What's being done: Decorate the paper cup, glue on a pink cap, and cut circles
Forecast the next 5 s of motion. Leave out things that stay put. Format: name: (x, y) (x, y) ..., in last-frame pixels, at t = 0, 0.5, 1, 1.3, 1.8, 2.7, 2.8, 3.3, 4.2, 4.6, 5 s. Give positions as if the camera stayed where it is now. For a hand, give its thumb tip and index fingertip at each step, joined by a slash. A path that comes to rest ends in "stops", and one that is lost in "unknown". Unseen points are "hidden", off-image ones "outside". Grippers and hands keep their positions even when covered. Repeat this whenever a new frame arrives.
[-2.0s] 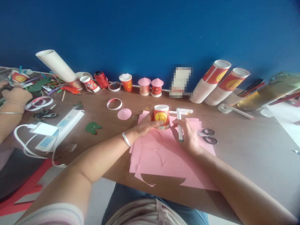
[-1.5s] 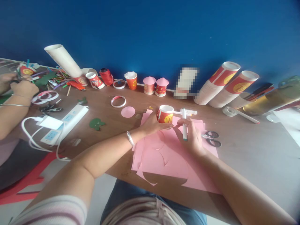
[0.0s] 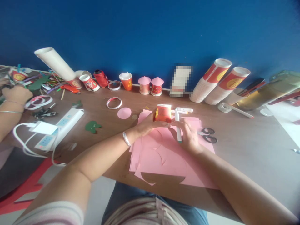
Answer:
white craft knife with teal end: (179, 125) (183, 125) (182, 131) (179, 130) (181, 127) (182, 127) (182, 127) (183, 126) (184, 127) (183, 126) (182, 127)
right hand: (172, 128)/(169, 125) (176, 127)/(175, 122) (175, 131)/(171, 124) (173, 130)/(169, 125) (175, 128)/(172, 123) (174, 129)/(173, 123) (174, 130)/(173, 122) (175, 127)/(173, 118) (177, 126)/(175, 118) (177, 126)/(173, 120) (175, 127)/(172, 117)

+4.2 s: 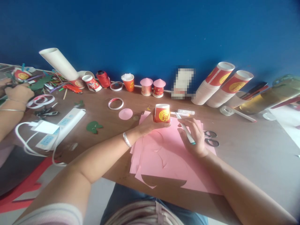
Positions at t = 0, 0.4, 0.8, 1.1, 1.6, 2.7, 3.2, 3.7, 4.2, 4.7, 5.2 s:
white craft knife with teal end: (187, 130) (185, 129) (184, 130) (184, 129) (186, 131) (182, 132) (182, 130) (180, 126) (183, 125) (181, 127) (182, 127)
left hand: (172, 124)/(168, 119) (172, 124)/(171, 116) (172, 124)/(171, 117) (172, 123)/(171, 119) (173, 127)/(170, 117) (174, 126)/(167, 116) (171, 123)/(169, 111) (175, 130)/(174, 115) (172, 123)/(167, 111) (172, 125)/(174, 114) (173, 126)/(171, 115)
right hand: (179, 129)/(177, 120) (179, 128)/(175, 122) (177, 130)/(174, 120) (177, 130)/(174, 120) (179, 130)/(177, 120) (174, 133)/(171, 125) (175, 130)/(173, 123) (171, 130)/(173, 119) (175, 128)/(176, 119) (173, 129)/(174, 119) (172, 131)/(175, 121)

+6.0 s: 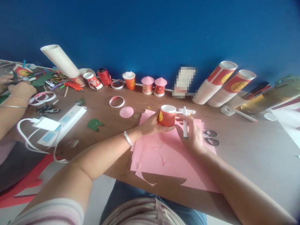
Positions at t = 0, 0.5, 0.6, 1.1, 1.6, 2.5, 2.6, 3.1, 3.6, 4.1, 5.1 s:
white craft knife with teal end: (185, 123) (183, 140) (185, 134) (182, 124) (183, 127) (180, 144) (180, 143) (179, 143) (179, 142) (178, 142) (177, 144)
left hand: (176, 130)/(177, 114) (174, 126)/(171, 117) (174, 126)/(173, 116) (164, 113)/(171, 112) (162, 111)/(168, 109) (163, 111)/(167, 111) (163, 111)/(166, 111) (164, 112)/(167, 112) (165, 112)/(168, 112) (165, 112)/(169, 113) (165, 113)/(166, 111)
right hand: (176, 126)/(178, 118) (175, 138)/(172, 132) (177, 133)/(175, 125) (172, 128)/(175, 116) (175, 126)/(174, 118) (173, 138)/(170, 135) (173, 137)/(170, 136) (173, 137)/(169, 133) (173, 136)/(169, 134) (173, 136)/(170, 133) (171, 139)/(169, 137)

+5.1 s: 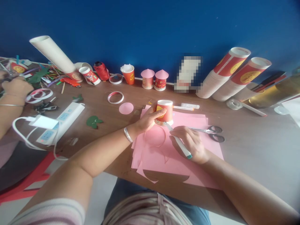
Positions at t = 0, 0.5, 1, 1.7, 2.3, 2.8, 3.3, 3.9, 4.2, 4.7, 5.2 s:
right hand: (173, 136)/(171, 135) (175, 135)/(170, 133) (175, 134)/(169, 132) (174, 136)/(170, 134) (174, 138)/(167, 136) (176, 135)/(172, 133) (175, 135)/(172, 133) (176, 139)/(165, 137) (175, 138)/(169, 135) stops

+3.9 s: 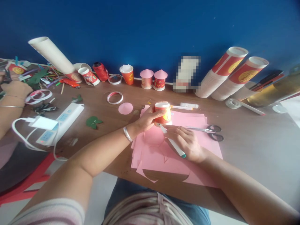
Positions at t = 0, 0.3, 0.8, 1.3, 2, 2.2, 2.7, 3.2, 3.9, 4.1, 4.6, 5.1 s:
white craft knife with teal end: (173, 142) (177, 142) (179, 141) (177, 142) (177, 143) (177, 142) (177, 140) (179, 141) (180, 144) (179, 143) (179, 142) (180, 139)

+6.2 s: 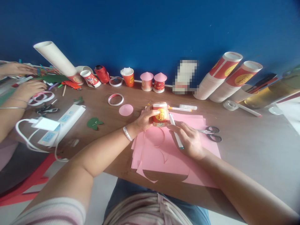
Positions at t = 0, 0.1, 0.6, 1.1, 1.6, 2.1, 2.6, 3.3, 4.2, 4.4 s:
white craft knife with teal end: (176, 133) (175, 133) (179, 133) (180, 135) (178, 140) (177, 140) (178, 137) (175, 142) (174, 140) (173, 139)
left hand: (161, 111)/(167, 105) (163, 110)/(166, 103) (161, 109)/(164, 102) (166, 110)/(167, 110) (165, 110)/(164, 114) (166, 110)/(164, 114) (166, 110)/(164, 114) (166, 111)/(166, 108) stops
right hand: (176, 132)/(167, 125) (175, 133)/(165, 127) (173, 131)/(170, 125) (173, 133)/(168, 127) (174, 135)/(168, 132) (175, 135)/(166, 133) (177, 133)/(168, 130) (174, 137)/(164, 134) stops

